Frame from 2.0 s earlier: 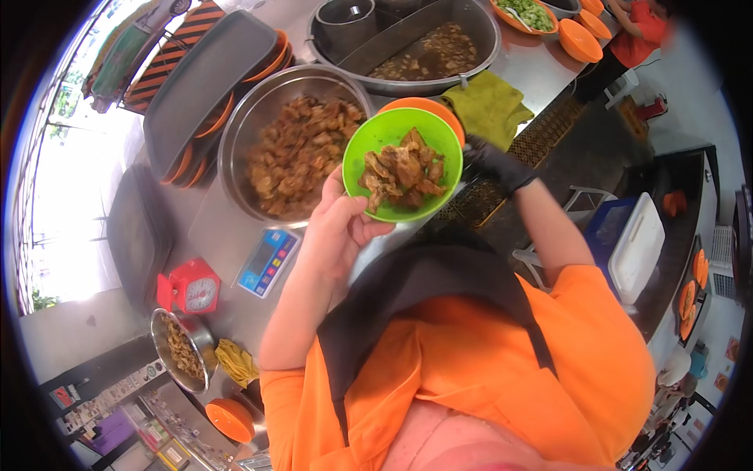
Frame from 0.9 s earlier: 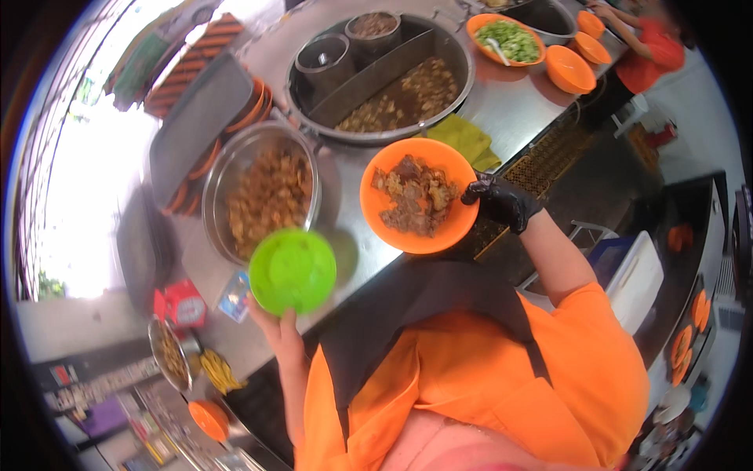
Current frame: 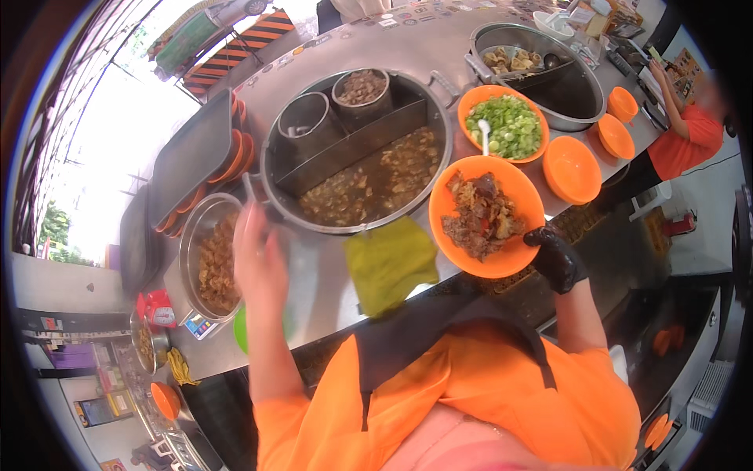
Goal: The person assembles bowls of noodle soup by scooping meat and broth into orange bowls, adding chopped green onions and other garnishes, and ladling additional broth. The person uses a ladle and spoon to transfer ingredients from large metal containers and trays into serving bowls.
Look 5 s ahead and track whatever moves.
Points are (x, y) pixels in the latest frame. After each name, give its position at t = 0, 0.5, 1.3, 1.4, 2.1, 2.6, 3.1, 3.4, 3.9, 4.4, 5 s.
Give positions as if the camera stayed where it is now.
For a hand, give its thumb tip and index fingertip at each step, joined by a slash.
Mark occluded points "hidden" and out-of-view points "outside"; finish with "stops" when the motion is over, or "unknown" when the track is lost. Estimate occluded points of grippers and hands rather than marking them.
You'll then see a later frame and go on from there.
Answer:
large orange serving bowl: (486, 217) (548, 213) (591, 161) (589, 158) (588, 160) (587, 140) (588, 140) (588, 131) (566, 105) (552, 106) (574, 99)
portion of cooked meat pieces: (485, 211) (551, 208) (590, 157) (588, 154) (586, 155) (585, 135) (586, 136) (586, 127) (567, 109) (549, 108) (574, 100)
metal serving tongs: hidden hidden (307, 76) (325, 64) (497, 57) (489, 60) (488, 56) (489, 49) (567, 82) (347, 72) (300, 140)
marrow bone piece: hidden hidden hidden hidden hidden hidden (496, 57) (504, 46) (588, 86) (550, 99) (571, 94)
left hand: (273, 232)/(259, 209) (256, 134)/(252, 134) (284, 115)/(276, 106) (313, 92)/(303, 83) (485, 58)/(479, 59) (480, 60)/(475, 61) (477, 58)/(473, 60) (480, 51)/(473, 51) (553, 78)/(549, 68) (327, 76)/(312, 81) (290, 133)/(273, 139)
right hand: (530, 235)/(519, 221) (579, 242)/(568, 234) (617, 191)/(611, 187) (618, 186)/(612, 183) (618, 183)/(612, 181) (616, 162)/(605, 152) (615, 161)/(604, 152) (613, 150)/(601, 143) (593, 120)/(580, 116) (591, 117)/(576, 112) (607, 114)/(585, 106)

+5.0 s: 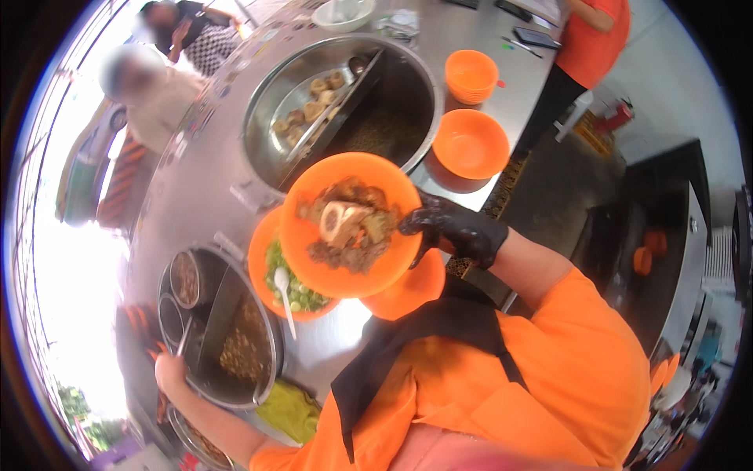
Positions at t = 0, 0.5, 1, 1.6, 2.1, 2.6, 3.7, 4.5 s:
large orange serving bowl: (351, 225) (363, 220) (274, 275) (226, 412) outside outside stops
portion of cooked meat pieces: (351, 228) (357, 228) (276, 284) (231, 416) outside outside stops
marrow bone piece: (342, 220) (357, 211) (260, 267) (216, 408) outside outside outside outside
left hand: (174, 345)/(169, 349) (196, 340)/(195, 335) (179, 404)/(181, 406) outside outside unknown
right hand: (415, 220)/(387, 200) (424, 222)/(404, 212) (313, 266)/(301, 249) (256, 433)/(247, 409) outside outside outside outside

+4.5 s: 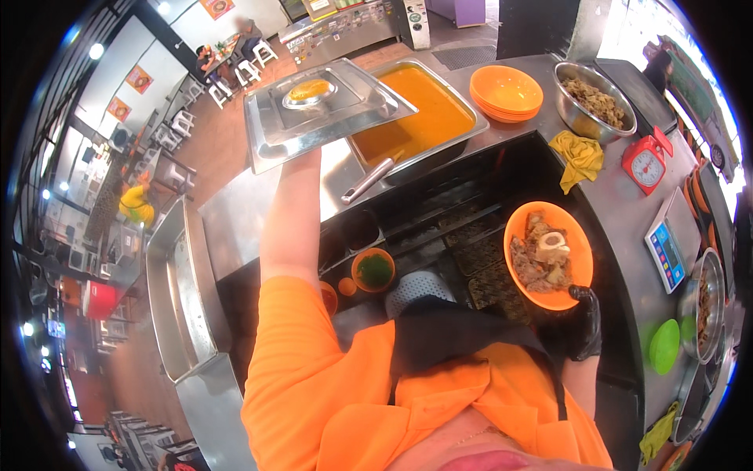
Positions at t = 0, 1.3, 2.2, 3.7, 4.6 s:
large orange serving bowl: (548, 256) (518, 243) (519, 244) (513, 231) (511, 227)
portion of cooked meat pieces: (541, 256) (513, 249) (516, 251) (509, 240) (508, 236)
marrow bone piece: (552, 245) (518, 233) (518, 233) (512, 222) (510, 221)
rectangular steel pan lid: (320, 106) (262, 241) (256, 256) stops
long metal ladle: (386, 166) (386, 166) (437, 166) (367, 176) (416, 213)
left hand: (284, 111)/(296, 105) (243, 291)/(246, 265) (416, 183)/(406, 180) (321, 215)/(308, 201) (337, 286)/(328, 251)
right hand: (567, 298)/(562, 272) (566, 263)/(541, 248) (571, 269)/(552, 255) (557, 242)/(539, 225) (552, 233)/(532, 219)

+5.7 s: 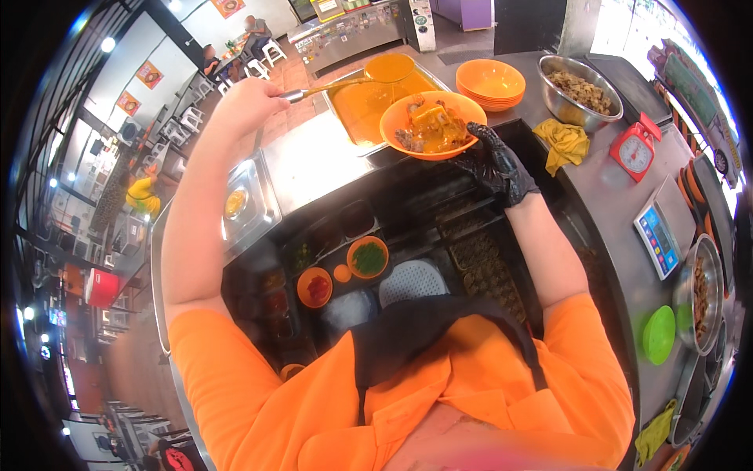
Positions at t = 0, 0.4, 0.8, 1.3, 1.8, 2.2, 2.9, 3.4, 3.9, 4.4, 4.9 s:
large orange serving bowl: (433, 125) (427, 122) (432, 124) (436, 128) (437, 127) (431, 128) (462, 165) (552, 256) (571, 278) (553, 235) (534, 236)
marrow bone piece: (432, 120) (430, 117) (428, 115) (433, 121) (434, 118) (424, 122) (459, 155) (554, 246) (575, 273) (557, 228) (538, 228)
long metal ladle: (329, 86) (331, 83) (334, 94) (349, 102) (335, 89) (338, 90) (350, 102) (371, 149) stops
crumpled yellow cloth: (562, 142) (562, 142) (562, 142) (562, 142) (562, 142) (562, 142) (562, 142) (556, 147) (530, 125) (387, 232) (299, 173)
left hand: (283, 105)/(279, 99) (266, 114)/(267, 92) (270, 122)/(270, 105) (312, 116)/(305, 115) (287, 111)/(282, 105) (274, 127)/(272, 107) (320, 127)/(320, 112) (550, 157)/(552, 138) (539, 130)/(536, 123) (374, 221)/(376, 216) (312, 165)/(297, 158)
right hand: (475, 128)/(461, 124) (465, 122)/(451, 119) (473, 125)/(459, 121) (478, 131)/(466, 127) (477, 131)/(462, 127) (470, 128)/(455, 126) (509, 180)/(495, 167) (580, 285)/(578, 264) (595, 315)/(594, 300) (571, 290)/(584, 262) (552, 291)/(567, 261)

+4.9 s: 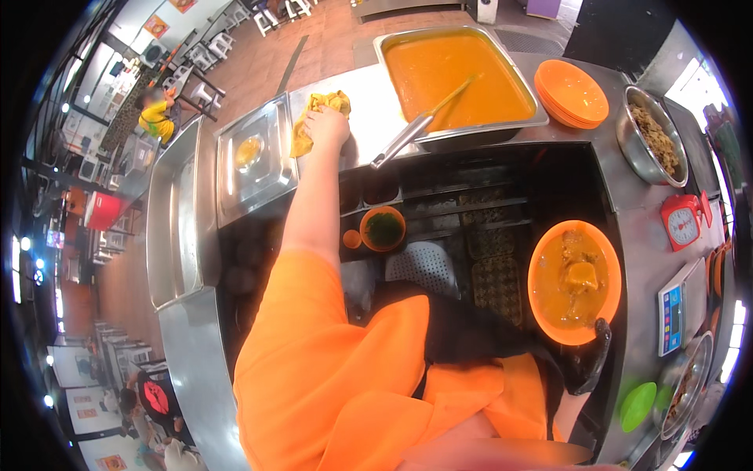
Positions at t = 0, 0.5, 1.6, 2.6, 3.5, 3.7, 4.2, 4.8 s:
large orange serving bowl: (574, 283) (570, 293) (582, 329) (586, 305) (541, 296) (547, 296) (561, 320) (538, 295)
marrow bone piece: (581, 276) (576, 289) (589, 328) (594, 302) (550, 286) (556, 289) (570, 314) (546, 289)
rectangular steel pan lid: (253, 155) (253, 155) (253, 155) (253, 155) (221, 157) (241, 61) (431, 66) (434, 88)
crumpled yellow cloth: (319, 118) (352, 101) (620, 192) (621, 207) stops
left hand: (336, 114)/(319, 103) (364, 111)/(375, 102) (613, 199)/(625, 196) (394, 212)/(402, 210) (215, 209)/(200, 200) (225, 126)/(213, 111) (362, 98)/(380, 90) (345, 107)/(382, 87)
right hand: (571, 348)/(596, 324) (562, 355)/(584, 337) (580, 375)/(591, 359) (575, 366)/(600, 344) (562, 350)/(578, 324) (563, 351)/(578, 328) (574, 373)/(587, 344) (568, 350)/(574, 324)

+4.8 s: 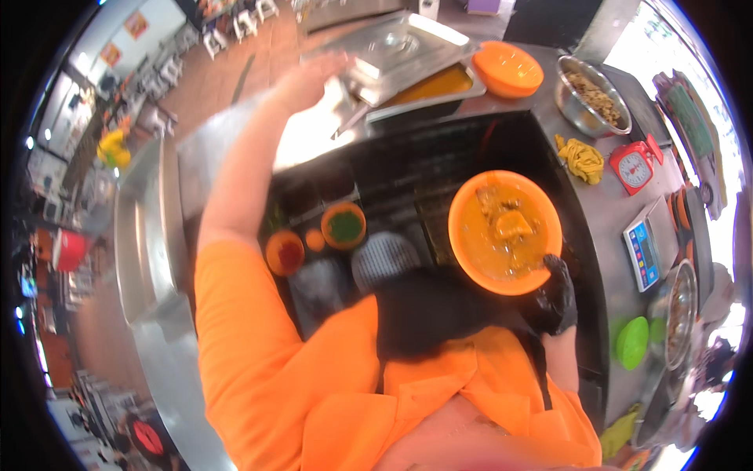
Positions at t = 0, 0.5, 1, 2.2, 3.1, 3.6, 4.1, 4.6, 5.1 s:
large orange serving bowl: (505, 232) (465, 283) (411, 374) (301, 446) (273, 450) (257, 447) (256, 444) stops
marrow bone piece: (512, 225) (467, 273) (411, 364) (299, 440) (269, 444) (252, 443) (252, 441) (260, 443) (258, 440)
rectangular steel pan lid: (394, 53) (456, 70) hidden hidden hidden hidden hidden hidden hidden
leafy green vegetable stalk: hidden hidden hidden hidden (218, 439) (218, 439) (256, 453) (267, 451) (290, 432)
left hand: (320, 77)/(352, 59) (404, 394)/(412, 377) (290, 439)/(286, 436) (218, 466)/(219, 463) outside outside outside outside outside/(208, 469)
right hand: (546, 284)/(547, 258) (520, 291)/(502, 271) (483, 381)/(462, 365) (316, 446)/(315, 429) (286, 445)/(286, 430) (266, 442)/(265, 424) (266, 441)/(264, 422) (273, 442)/(271, 424) (273, 438)/(270, 423)

